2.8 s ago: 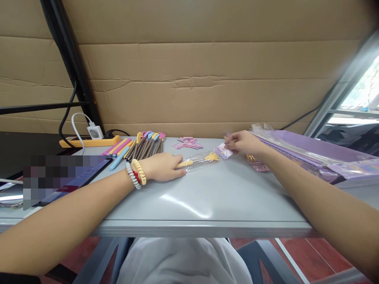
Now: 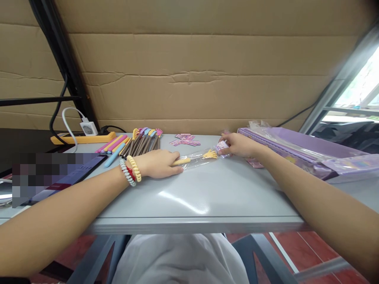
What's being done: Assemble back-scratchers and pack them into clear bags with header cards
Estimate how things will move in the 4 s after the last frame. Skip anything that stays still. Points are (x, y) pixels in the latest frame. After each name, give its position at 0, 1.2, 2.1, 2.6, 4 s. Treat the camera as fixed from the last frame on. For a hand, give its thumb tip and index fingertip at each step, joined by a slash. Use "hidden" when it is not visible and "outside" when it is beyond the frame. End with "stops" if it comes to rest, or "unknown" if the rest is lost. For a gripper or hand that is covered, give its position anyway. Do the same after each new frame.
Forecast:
yellow back-scratcher in clear bag with header card: (199, 158) (199, 157) (198, 142) (180, 124) (230, 128)
left hand: (184, 170)/(175, 166) (184, 170)/(175, 166) (184, 155)/(177, 157) (177, 137)/(173, 145) (171, 139)/(168, 133)
right hand: (219, 154)/(219, 148) (219, 152)/(219, 147) (220, 135)/(224, 122) (188, 176)/(172, 166) (229, 133)/(223, 127)

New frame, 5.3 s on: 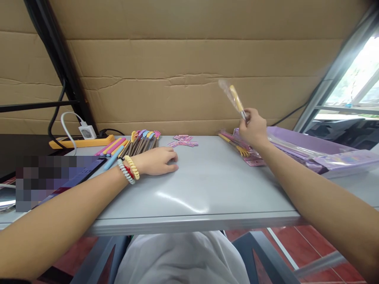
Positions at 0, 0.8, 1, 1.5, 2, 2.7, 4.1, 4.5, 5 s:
yellow back-scratcher in clear bag with header card: (242, 113) (233, 138) (236, 134) (233, 142) (232, 141) (232, 142) (229, 145) (224, 141) (224, 141)
right hand: (241, 122)/(242, 112) (233, 139)/(235, 134) (234, 137)/(236, 132) (231, 141)/(234, 138) (230, 141)/(233, 140) (230, 144)/(233, 141) (216, 148)/(214, 142) (213, 153)/(212, 151) (213, 153)/(212, 151)

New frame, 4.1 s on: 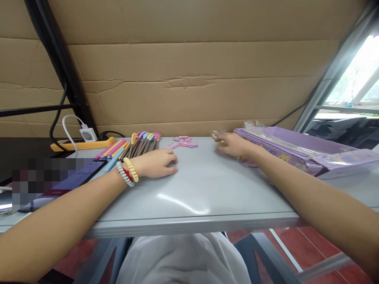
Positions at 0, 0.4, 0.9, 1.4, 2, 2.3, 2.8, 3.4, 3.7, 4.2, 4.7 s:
left hand: (178, 169)/(175, 168) (178, 169)/(175, 167) (178, 169)/(175, 167) (178, 169)/(176, 168) (178, 169)/(175, 168) (178, 170)/(175, 168) (177, 170)/(176, 168) (180, 166)/(176, 165) (167, 159)/(159, 161) (161, 159)/(158, 159) (161, 156)/(157, 158)
right hand: (216, 148)/(214, 143) (213, 154)/(212, 152) (213, 154)/(212, 152) (213, 155)/(212, 152) (213, 155)/(212, 152) (213, 155)/(212, 152) stops

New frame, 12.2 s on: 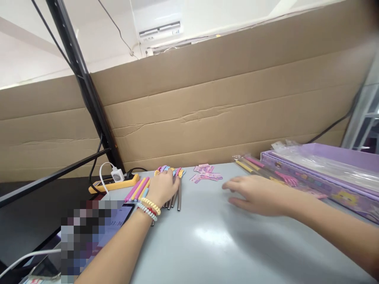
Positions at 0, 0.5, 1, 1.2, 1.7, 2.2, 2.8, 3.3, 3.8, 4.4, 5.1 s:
metal back-scratcher with yellow claw: hidden hidden hidden (204, 180) (211, 191) (215, 195) (213, 198) (214, 198) (214, 192) (212, 179) (213, 181)
left hand: (177, 176)/(172, 179) (184, 188)/(178, 190) unknown
right hand: (235, 201)/(229, 195) (223, 189)/(222, 187) (225, 193)/(220, 182) (223, 186)/(217, 162) (216, 194)/(223, 195) (222, 201)/(233, 204) (223, 202)/(233, 204) (222, 202)/(232, 203) (222, 194)/(232, 199) (220, 184)/(227, 191) (221, 186)/(228, 192)

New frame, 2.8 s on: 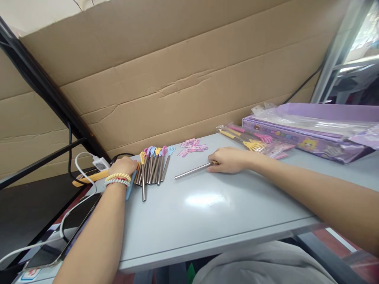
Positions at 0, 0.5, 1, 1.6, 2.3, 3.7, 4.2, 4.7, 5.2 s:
metal back-scratcher with yellow claw: (200, 168) (200, 167) (200, 163) (197, 151) (199, 152) (200, 154) (196, 154) (202, 160) (201, 160)
yellow handle grip: hidden hidden (165, 150) (168, 150) (170, 152) (172, 159) (171, 157) (175, 159) (186, 159)
right hand: (209, 169)/(218, 169) (208, 170)/(217, 169) (207, 163)/(217, 166) (205, 154)/(213, 159) (206, 156)/(214, 161) (207, 155)/(213, 155) (204, 157)/(209, 160) (208, 161)/(214, 165) (201, 163)/(208, 167)

